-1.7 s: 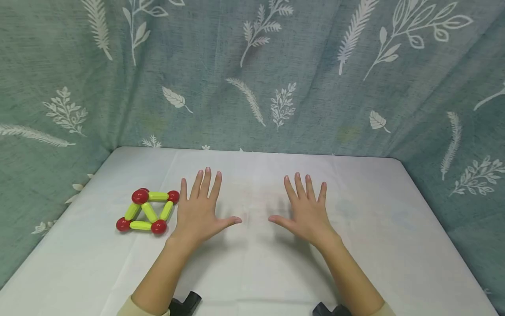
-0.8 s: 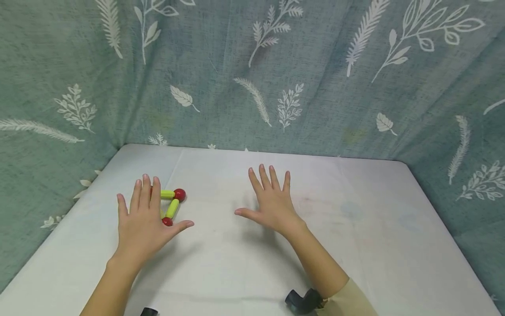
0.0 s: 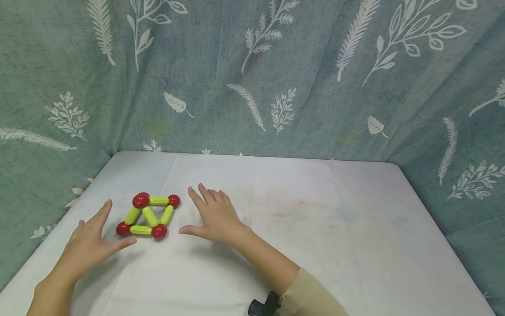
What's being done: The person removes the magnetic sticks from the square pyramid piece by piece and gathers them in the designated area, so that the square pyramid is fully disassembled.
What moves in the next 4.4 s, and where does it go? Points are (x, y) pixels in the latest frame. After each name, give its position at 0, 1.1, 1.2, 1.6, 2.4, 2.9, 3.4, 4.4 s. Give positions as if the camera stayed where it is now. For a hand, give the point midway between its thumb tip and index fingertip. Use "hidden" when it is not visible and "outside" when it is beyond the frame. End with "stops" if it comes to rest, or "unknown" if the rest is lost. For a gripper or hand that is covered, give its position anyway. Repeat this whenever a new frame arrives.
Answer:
magnetic square frame of red balls and green sticks: (150, 216) (164, 217) (167, 217) (178, 217) (214, 220) (235, 225) (254, 232) (272, 245)
red magnetic ball: (140, 201) (156, 203) (160, 204) (172, 203) (211, 205) (235, 210) (254, 217) (273, 231)
lime green magnetic stick: (150, 217) (168, 217) (172, 217) (184, 217) (221, 219) (244, 226) (264, 233) (282, 248)
lime green magnetic stick: (133, 216) (148, 220) (152, 220) (164, 219) (203, 221) (225, 226) (245, 233) (262, 244)
lime green magnetic stick: hidden hidden hidden hidden hidden (226, 209) (244, 215) (260, 226)
left hand: (116, 218) (136, 236) (140, 236) (152, 234) (188, 235) (211, 240) (227, 247) (254, 248)
right hand: (176, 208) (169, 228) (172, 228) (185, 228) (221, 230) (243, 237) (262, 244) (259, 233)

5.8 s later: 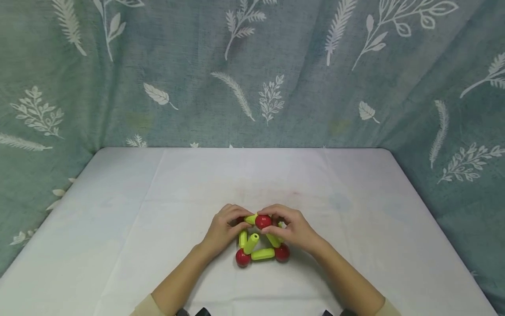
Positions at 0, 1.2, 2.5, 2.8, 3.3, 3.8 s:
red magnetic ball: (264, 222) (267, 218) (264, 209) (267, 207) stops
left hand: (242, 220) (258, 218) (251, 208) (250, 209) (258, 211) (260, 209)
right hand: (253, 223) (261, 232) (264, 212) (260, 209) stops

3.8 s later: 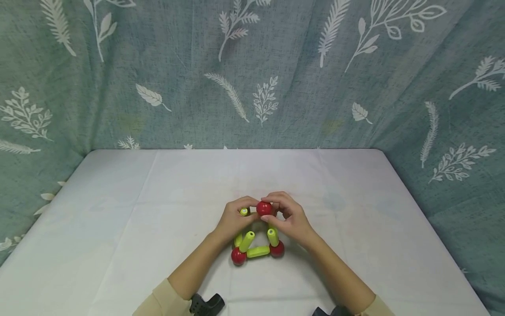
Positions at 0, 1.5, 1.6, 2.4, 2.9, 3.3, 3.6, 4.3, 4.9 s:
red magnetic ball: (264, 209) (295, 186) (296, 184) (295, 171) stops
lime green magnetic stick: hidden (265, 212) (265, 212) (265, 212) (265, 212) (265, 212) (265, 212) (264, 206) (266, 201)
left hand: (255, 210) (234, 219) stops
right hand: (254, 210) (284, 186) (285, 184) (284, 170) (289, 172) (279, 189) (260, 207) (252, 209) (253, 201)

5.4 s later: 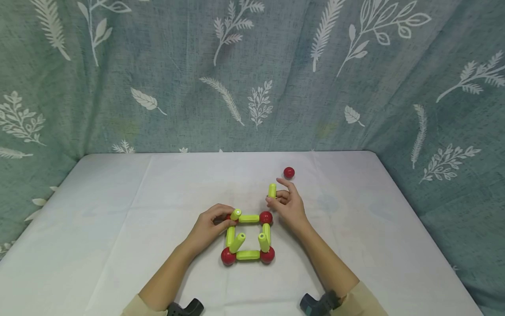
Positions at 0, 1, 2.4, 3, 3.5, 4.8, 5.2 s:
magnetic square frame of red balls and green sticks: (249, 237) (248, 236) (242, 215) (254, 214) stops
lime green magnetic stick: (272, 191) (291, 191) stops
lime green magnetic stick: (264, 242) (264, 242) (260, 210) (270, 199) (275, 195) (302, 179) (309, 189)
lime green magnetic stick: (238, 243) (238, 243) (240, 222) (260, 221) (260, 216) stops
lime green magnetic stick: (236, 215) (236, 215) (224, 202) (235, 209) stops
left hand: (228, 219) (227, 218) (216, 208) (224, 220) stops
right hand: (261, 188) (279, 192) (255, 207) (258, 196) (260, 194) (289, 179) (297, 189)

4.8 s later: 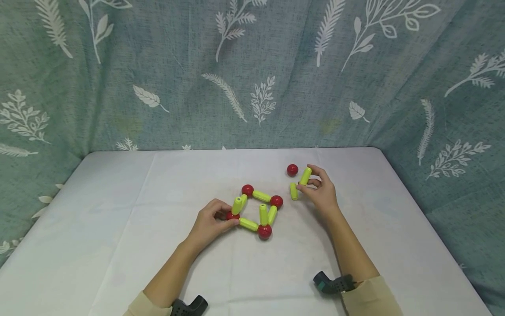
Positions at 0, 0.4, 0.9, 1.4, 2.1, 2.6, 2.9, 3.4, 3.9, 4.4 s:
lime green magnetic stick: (305, 176) (313, 187) (310, 191) (308, 190) (308, 190) (313, 190) stops
lime green magnetic stick: (264, 215) (264, 215) (264, 215) (264, 215) (264, 215) (265, 212) (263, 207) (264, 202) stops
right hand: (293, 176) (300, 187) (298, 190) (295, 188) (296, 192) (301, 190) (298, 182) (263, 198) (254, 207) (255, 200)

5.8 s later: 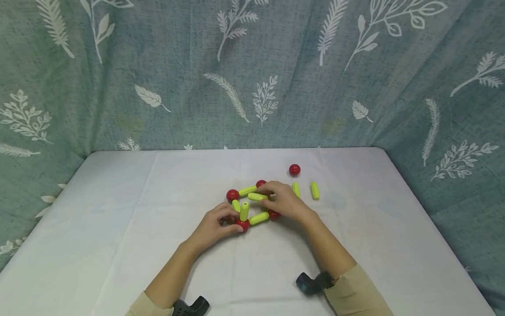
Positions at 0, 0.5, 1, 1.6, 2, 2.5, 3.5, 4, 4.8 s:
lime green magnetic stick: (257, 197) (281, 188) (324, 182) (330, 190) stops
lime green magnetic stick: (245, 212) (245, 212) (245, 212) (245, 212) (245, 212) (246, 216) (262, 222) (266, 219) (277, 203)
right hand: (248, 197) (272, 188) (313, 183) (320, 192) (320, 192) (305, 193) (269, 205) (254, 223) (265, 201)

